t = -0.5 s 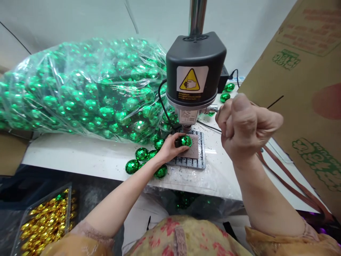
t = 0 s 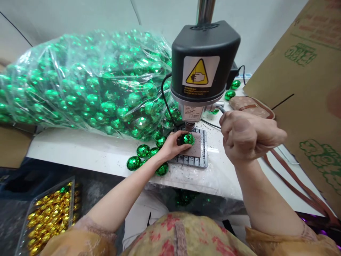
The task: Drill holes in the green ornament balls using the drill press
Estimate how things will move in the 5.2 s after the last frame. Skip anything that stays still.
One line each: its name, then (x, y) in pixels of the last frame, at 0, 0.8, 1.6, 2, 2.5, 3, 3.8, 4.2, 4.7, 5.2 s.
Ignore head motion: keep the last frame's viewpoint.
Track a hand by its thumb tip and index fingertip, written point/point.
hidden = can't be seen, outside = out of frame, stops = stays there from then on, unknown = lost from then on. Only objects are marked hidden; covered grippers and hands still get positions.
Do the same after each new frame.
drill press lever with red knob: (224, 112) (223, 117) (226, 98) (225, 101) (227, 101) (233, 98) (233, 94) (226, 105) (224, 111) (224, 111)
green faceted ornament ball: (189, 140) (188, 139) (198, 196) hidden hidden hidden hidden hidden hidden hidden
green faceted ornament ball: (162, 168) (162, 168) (162, 168) (162, 168) (177, 158) (183, 141) (188, 140) stops
left hand: (191, 145)/(189, 132) (191, 145)/(189, 133) (193, 204)/(207, 201) (174, 198)/(185, 193) (179, 164)/(176, 149) (184, 142)/(179, 133) (192, 144)/(187, 133) stops
right hand: (231, 120)/(235, 144) (217, 137)/(230, 151) (261, 37)/(251, 90) unknown

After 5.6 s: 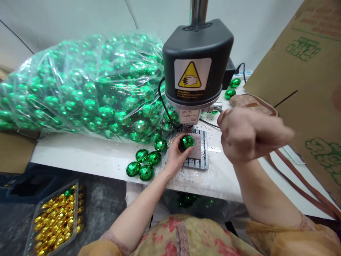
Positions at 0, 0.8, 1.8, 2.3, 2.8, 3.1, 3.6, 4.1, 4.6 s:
drill press lever with red knob: (221, 110) (222, 108) (229, 106) (230, 105) (232, 104) (232, 103) (224, 111) (222, 114) (221, 116)
green faceted ornament ball: (160, 145) (161, 147) (182, 146) (183, 143) (188, 142) stops
left hand: (192, 146)/(186, 134) (167, 156)/(172, 146) (186, 149)/(180, 135) (188, 147)/(180, 133) (192, 146)/(187, 135) stops
right hand: (223, 115)/(240, 140) (254, 53)/(247, 107) (249, 60)/(250, 107) (255, 57)/(249, 106) (262, 45)/(251, 100) (258, 38)/(251, 94) (230, 116)/(243, 141) (218, 133)/(237, 149) (215, 134)/(238, 153)

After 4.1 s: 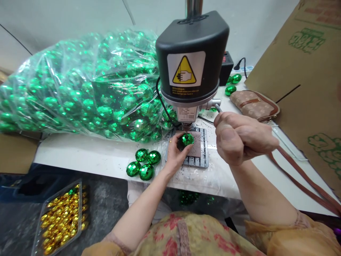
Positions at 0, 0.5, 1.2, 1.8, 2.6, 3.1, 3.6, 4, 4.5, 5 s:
drill press lever with red knob: (220, 110) (219, 112) (220, 106) (220, 104) (225, 102) (225, 100) (220, 107) (219, 112) (220, 105) (219, 107)
green faceted ornament ball: (186, 139) (186, 140) (194, 202) hidden hidden hidden hidden hidden hidden hidden
green faceted ornament ball: (154, 157) (154, 157) (154, 157) (170, 147) (186, 137) (189, 139) (187, 140) (187, 140) (186, 140) (200, 208)
left hand: (192, 144)/(185, 133) (192, 144)/(185, 133) (194, 207)/(197, 198) (174, 147)/(167, 136) (185, 138)/(180, 129) (192, 145)/(185, 133) (192, 144)/(185, 133) (192, 145)/(185, 133) (191, 144)/(184, 133) (202, 229)/(208, 210)
right hand: (216, 130)/(236, 146) (213, 131)/(237, 150) (245, 60)/(250, 109) (249, 68)/(248, 109) (251, 60)/(244, 109) (245, 61)/(248, 111) (231, 114)/(244, 140) (216, 129)/(236, 146) (232, 99)/(241, 130) unknown

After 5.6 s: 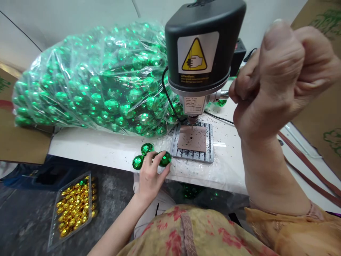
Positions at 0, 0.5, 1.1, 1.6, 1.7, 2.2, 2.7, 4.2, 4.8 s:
drill press lever with red knob: (230, 93) (237, 87) (239, 85) (236, 83) (234, 87) (228, 94) (227, 98) (227, 93) (234, 90)
green faceted ornament ball: (164, 159) (187, 130) (190, 134) (192, 133) (192, 133) (192, 132) (192, 132) hidden hidden
green faceted ornament ball: (139, 163) (139, 163) (139, 163) (139, 163) (139, 163) (139, 163) (139, 163) (141, 163) (181, 134)
left hand: (167, 162)/(166, 152) (187, 128)/(184, 123) (193, 137)/(191, 127) (196, 138)/(191, 127) (196, 138)/(191, 127) (196, 137)/(191, 127) (197, 137)/(191, 128) (147, 165)/(139, 154) (186, 136)/(180, 126)

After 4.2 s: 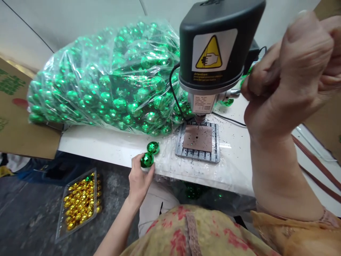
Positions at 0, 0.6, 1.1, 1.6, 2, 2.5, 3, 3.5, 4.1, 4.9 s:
drill press lever with red knob: (241, 90) (248, 87) (250, 85) (251, 84) (245, 91) (240, 94) (240, 97) (241, 100) (249, 93) (247, 89)
green faceted ornament ball: (147, 161) (190, 132) (198, 131) (202, 132) (202, 131) (201, 130) (200, 131) (199, 133) (215, 199) hidden
green faceted ornament ball: (153, 148) (153, 148) (153, 148) (153, 148) (153, 148) (153, 148) (153, 148) (153, 148) (153, 148) (185, 139)
left hand: (152, 163)/(145, 152) (191, 135)/(185, 125) (198, 138)/(192, 125) (202, 138)/(197, 125) (202, 139)/(197, 125) (203, 138)/(198, 125) (203, 139)/(198, 126) (203, 138)/(198, 125) (211, 215)/(217, 199) (187, 145)/(183, 131)

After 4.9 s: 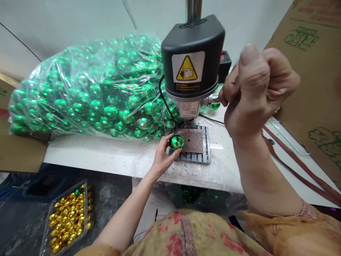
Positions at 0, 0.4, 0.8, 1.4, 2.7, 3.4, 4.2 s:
drill press lever with red knob: (220, 98) (225, 95) (226, 93) (225, 93) (219, 101) (218, 105) (228, 94)
green faceted ornament ball: (177, 143) (184, 137) (187, 137) (189, 137) (190, 136) (190, 136) (193, 198)
left hand: (180, 149)/(175, 135) (186, 142)/(185, 129) (190, 141)/(187, 128) (195, 141)/(189, 130) (194, 141)/(188, 131) (195, 141)/(188, 131) (189, 203)/(197, 202)
right hand: (244, 53)/(245, 93) (247, 46)/(244, 94) (250, 44)/(244, 95) (247, 44)/(243, 92) (220, 115)/(237, 131) (215, 118)/(232, 137) (254, 29)/(251, 69)

